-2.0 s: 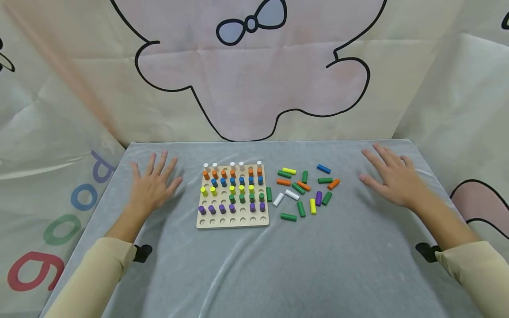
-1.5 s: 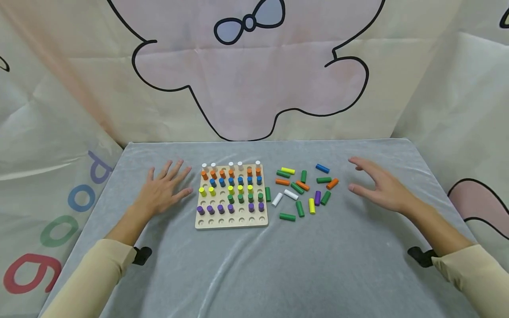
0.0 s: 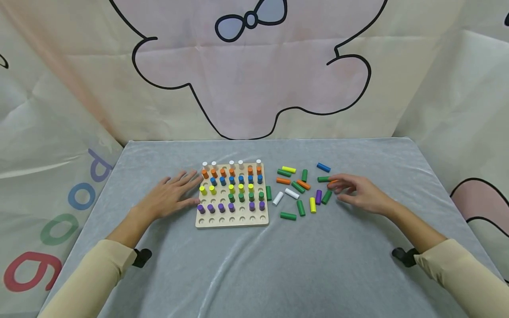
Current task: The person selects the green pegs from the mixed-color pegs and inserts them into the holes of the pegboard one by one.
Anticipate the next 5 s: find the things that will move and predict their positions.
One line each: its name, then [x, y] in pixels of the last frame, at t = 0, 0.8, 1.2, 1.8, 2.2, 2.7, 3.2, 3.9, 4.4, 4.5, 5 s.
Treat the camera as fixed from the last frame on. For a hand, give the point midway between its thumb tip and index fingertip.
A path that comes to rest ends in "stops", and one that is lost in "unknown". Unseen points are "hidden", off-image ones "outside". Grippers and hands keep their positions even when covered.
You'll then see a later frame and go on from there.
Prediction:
green peg: [327, 196] [327, 196] [327, 197] [326, 198] [326, 197] [323, 197] [318, 198] [303, 197] [291, 199] [289, 199] [275, 203]
right hand: [337, 191] [332, 190] [333, 191] [332, 192] [332, 191] [329, 192] [323, 193] [308, 194] [294, 197] [291, 197] [276, 203]

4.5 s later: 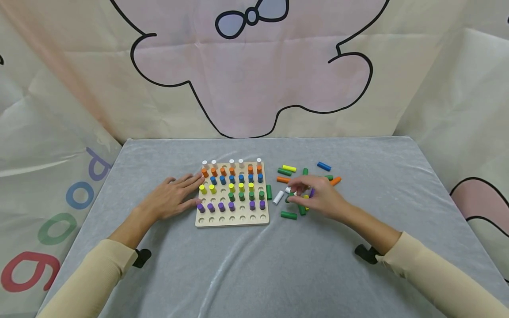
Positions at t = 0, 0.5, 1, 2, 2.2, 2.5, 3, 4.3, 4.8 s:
green peg: [289, 198] [276, 202] [268, 208] [264, 209] [263, 211] [262, 212] stops
right hand: [292, 196] [277, 203] [267, 210] [264, 212] [262, 213] [261, 214] [261, 216] [299, 217] [295, 216]

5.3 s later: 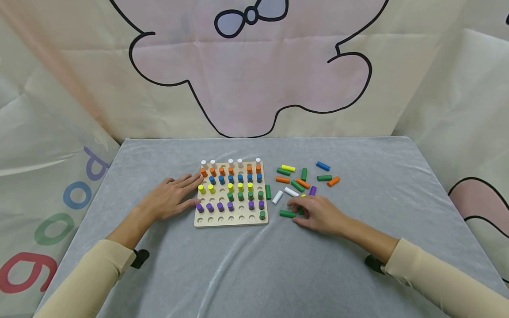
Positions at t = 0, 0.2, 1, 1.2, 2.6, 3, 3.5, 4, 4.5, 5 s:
green peg: [287, 214] [287, 214] [286, 209] [284, 208] [260, 206] [257, 209] [252, 213] stops
right hand: [294, 215] [293, 214] [289, 206] [288, 205] [260, 206] [253, 210] [249, 213] stops

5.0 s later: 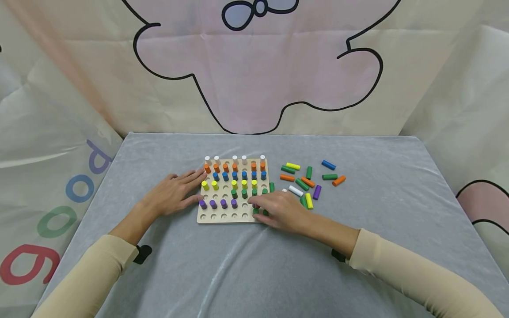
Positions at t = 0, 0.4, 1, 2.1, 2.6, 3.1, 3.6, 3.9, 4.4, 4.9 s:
green peg: [304, 201] [304, 201] [304, 201] [302, 204] [299, 204] [299, 205] [297, 205] [295, 205] [293, 204] [290, 204]
right hand: [253, 211] [263, 209] [303, 198] [306, 203] [301, 203] [300, 202] [299, 202] [299, 202] [297, 203] [293, 202]

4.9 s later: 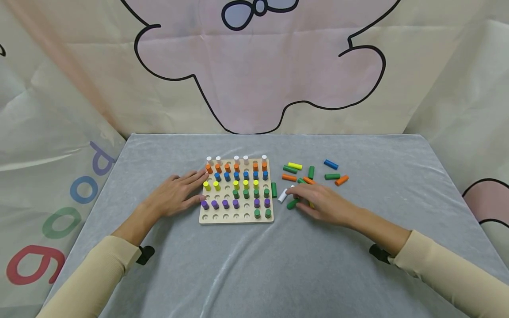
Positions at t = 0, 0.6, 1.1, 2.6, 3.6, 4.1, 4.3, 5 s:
green peg: [292, 204] [286, 199] [281, 198] [248, 208] [246, 211] stops
right hand: [294, 203] [290, 198] [283, 194] [243, 207] [239, 212] [245, 206] [259, 191] [304, 179]

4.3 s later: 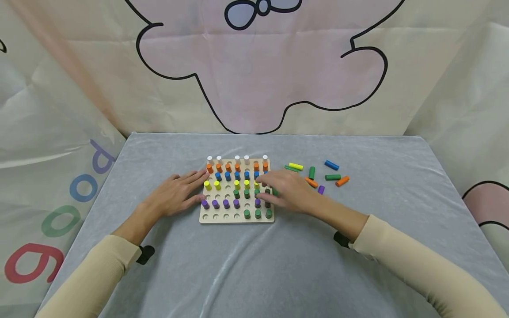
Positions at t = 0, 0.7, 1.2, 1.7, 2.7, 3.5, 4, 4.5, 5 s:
green peg: [304, 184] [304, 184] [304, 184] [304, 184] [304, 185] [302, 183] [299, 183] [298, 180] [289, 183]
right hand: [260, 192] [305, 179] [310, 186] [309, 186] [309, 182] [307, 178] [300, 176] [296, 176] [289, 179]

